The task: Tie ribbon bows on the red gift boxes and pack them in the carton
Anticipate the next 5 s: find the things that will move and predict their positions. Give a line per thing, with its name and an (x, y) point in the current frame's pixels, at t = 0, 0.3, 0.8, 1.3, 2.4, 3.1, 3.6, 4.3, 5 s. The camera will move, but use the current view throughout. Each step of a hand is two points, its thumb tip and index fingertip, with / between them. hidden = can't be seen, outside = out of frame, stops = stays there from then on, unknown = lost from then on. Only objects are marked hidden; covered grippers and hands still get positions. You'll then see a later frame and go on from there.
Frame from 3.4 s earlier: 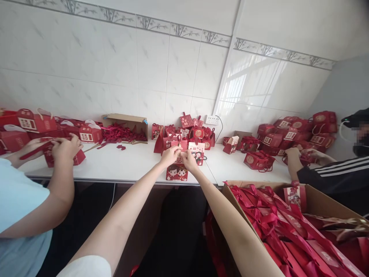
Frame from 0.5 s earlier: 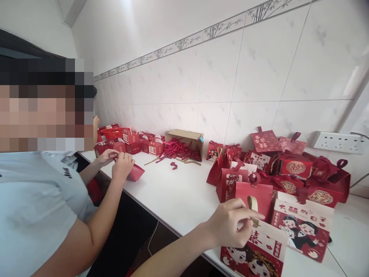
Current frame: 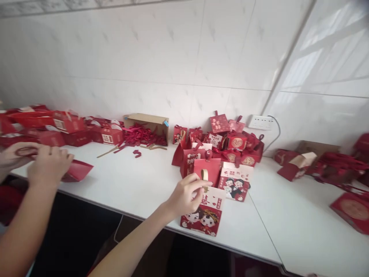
red gift box with cartoon couple and gold ribbon loop: (203, 212) (203, 209) (201, 211) (202, 210) (203, 212) (202, 212) (203, 208) (233, 239) (249, 260)
left hand: (202, 188)/(212, 184) (202, 187)/(213, 184) (203, 187)/(208, 179) (206, 184)/(210, 184) (203, 186)/(211, 183) (202, 187)/(205, 174) (191, 213)/(182, 182) (215, 224)/(214, 206) (210, 236)/(208, 226)

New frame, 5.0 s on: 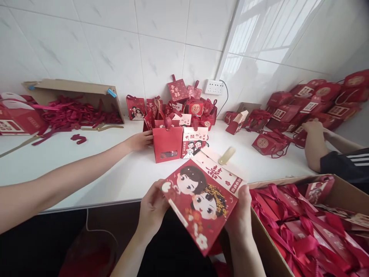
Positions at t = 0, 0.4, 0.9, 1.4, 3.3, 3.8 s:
red gift box with cartoon couple and gold ribbon loop: (203, 199) (200, 192) (195, 193) (199, 209) (313, 276) outside
left hand: (172, 195)/(172, 188) (170, 186)/(172, 183) (158, 202)/(159, 177) (177, 219)/(164, 182) (249, 203)/(255, 206) (280, 239)/(283, 224)

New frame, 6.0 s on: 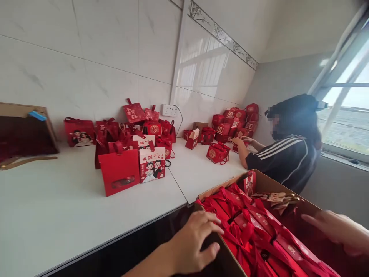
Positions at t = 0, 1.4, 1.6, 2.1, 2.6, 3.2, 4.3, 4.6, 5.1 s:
plain red gift box with clear window: (121, 172) (114, 177) (115, 179) (120, 174) (121, 175) (120, 175) (115, 180) (110, 183) (114, 180)
left hand: (216, 248)/(223, 235) (114, 157)/(110, 157) (116, 159)/(112, 158) (115, 163)/(116, 162) (117, 162)/(119, 160) (115, 162)/(119, 160) (109, 163)/(112, 163) (109, 162)/(111, 162) (110, 159)/(110, 161)
right hand: (277, 202)/(294, 212) (123, 163)/(118, 160) (124, 162)/(120, 160) (88, 215)/(65, 198) (73, 240)/(48, 224) (73, 243)/(49, 232) (47, 229)/(81, 216) (108, 173)/(105, 174) (123, 163)/(120, 162)

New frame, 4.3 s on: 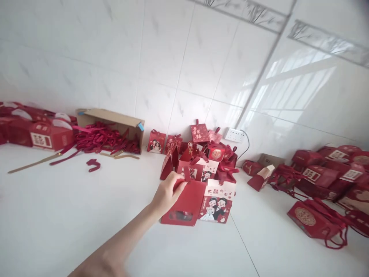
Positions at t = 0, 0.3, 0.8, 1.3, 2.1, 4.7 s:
plain red gift box with clear window: (184, 203) (180, 205) (186, 204) (188, 208) (187, 208) (201, 185)
left hand: (183, 182)/(184, 182) (184, 181)/(184, 181) (186, 179)/(184, 180) (188, 184)/(194, 180) (188, 184)/(190, 175) unknown
right hand: (129, 227)/(147, 223) (181, 192)/(177, 193) (196, 187)/(194, 185) (197, 187)/(193, 184) (197, 186)/(193, 187) (228, 183)/(227, 174)

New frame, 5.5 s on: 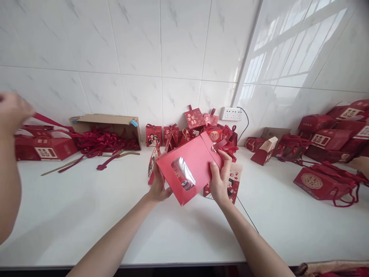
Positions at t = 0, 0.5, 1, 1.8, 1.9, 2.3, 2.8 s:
plain red gift box with clear window: (190, 168) (184, 170) (184, 168) (193, 164) (197, 164) (185, 184) (185, 187)
left hand: (174, 185)/(158, 154) (171, 195)/(154, 156) (172, 194)/(157, 158) (180, 183)/(167, 159) (176, 176)/(173, 165) (163, 171)/(171, 170) (172, 174)/(172, 169)
right hand: (213, 162)/(217, 151) (202, 158)/(199, 159) (203, 158)/(202, 157) (212, 160)/(218, 156) (215, 161)/(217, 159) (193, 172)/(195, 171) (192, 173)/(194, 172)

